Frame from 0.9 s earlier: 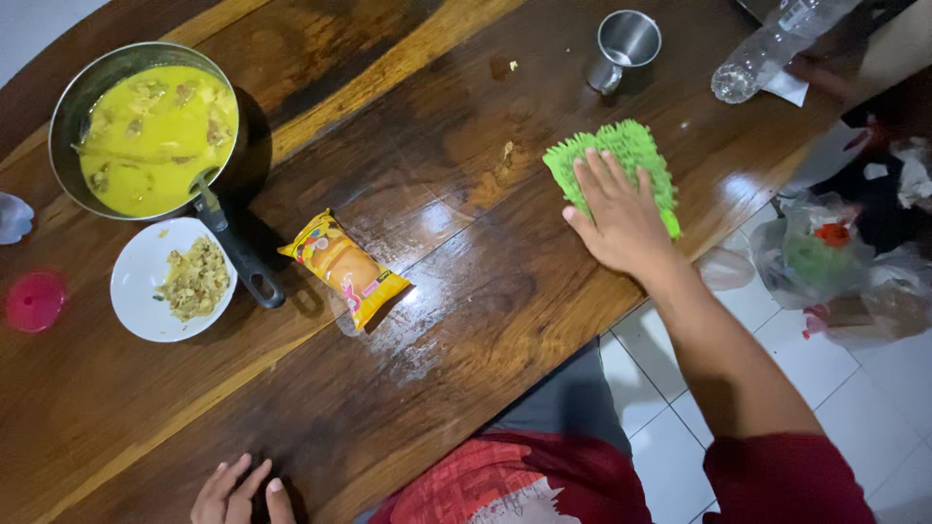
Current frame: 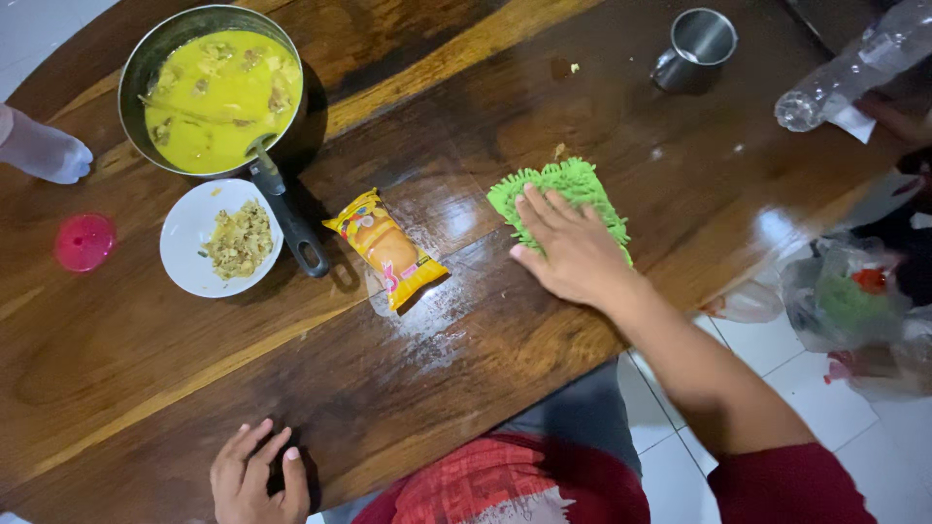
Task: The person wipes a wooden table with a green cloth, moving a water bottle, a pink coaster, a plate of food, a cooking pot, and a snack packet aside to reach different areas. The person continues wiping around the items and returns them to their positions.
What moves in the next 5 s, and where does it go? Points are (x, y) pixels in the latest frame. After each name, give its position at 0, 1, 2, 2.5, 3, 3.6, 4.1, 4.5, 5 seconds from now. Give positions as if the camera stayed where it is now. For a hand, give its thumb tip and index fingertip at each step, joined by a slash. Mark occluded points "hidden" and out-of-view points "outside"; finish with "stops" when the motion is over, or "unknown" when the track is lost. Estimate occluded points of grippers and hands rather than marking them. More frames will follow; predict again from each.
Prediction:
green microfiber cloth: (562, 215) (438, 5) (778, 191) (543, 313) (541, 245) (475, 306) (447, 406) (561, 347) (578, 289)
right hand: (515, 247)/(524, 193) (401, 29)/outside (706, 200)/(747, 154) (490, 372)/(501, 298) (491, 280)/(505, 217) (425, 379)/(429, 296) (467, 453)/(412, 432) (596, 314)/(557, 284) (586, 322)/(581, 315)

